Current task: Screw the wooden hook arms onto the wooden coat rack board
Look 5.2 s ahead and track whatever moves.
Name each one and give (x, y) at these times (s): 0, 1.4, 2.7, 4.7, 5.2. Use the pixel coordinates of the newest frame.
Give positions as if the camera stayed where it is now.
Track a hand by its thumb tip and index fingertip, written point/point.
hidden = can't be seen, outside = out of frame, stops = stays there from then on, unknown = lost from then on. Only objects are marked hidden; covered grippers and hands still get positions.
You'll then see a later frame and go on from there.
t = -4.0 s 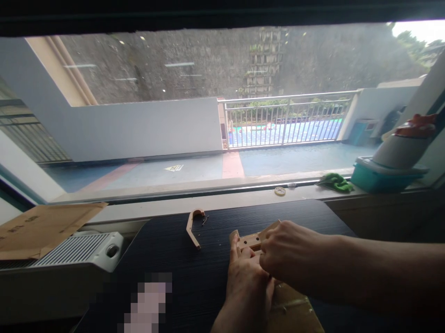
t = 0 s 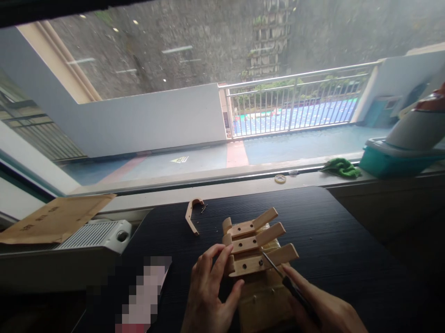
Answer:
black-handled screwdriver: (286, 282) (289, 257) (248, 263) (245, 262) hidden
left hand: (230, 276)/(231, 247) (256, 329)/(261, 298) (270, 325)/(256, 272) (250, 275)/(251, 280) (253, 272)/(254, 276)
right hand: (298, 298)/(283, 268) (286, 260)/(286, 259) (244, 270)/(252, 280) (249, 261)/(250, 264) unknown

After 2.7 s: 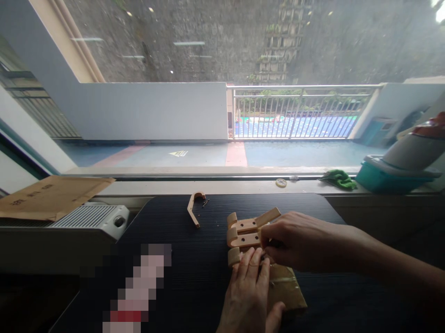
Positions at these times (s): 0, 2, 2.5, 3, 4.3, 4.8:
black-handled screwdriver: (274, 243) (269, 244) hidden hidden (264, 246) (265, 246)
left hand: (281, 306)/(269, 259) (265, 261)/(266, 264) (268, 258)/(269, 261) stops
right hand: (270, 249)/(278, 258) (274, 243)/(273, 246) unknown

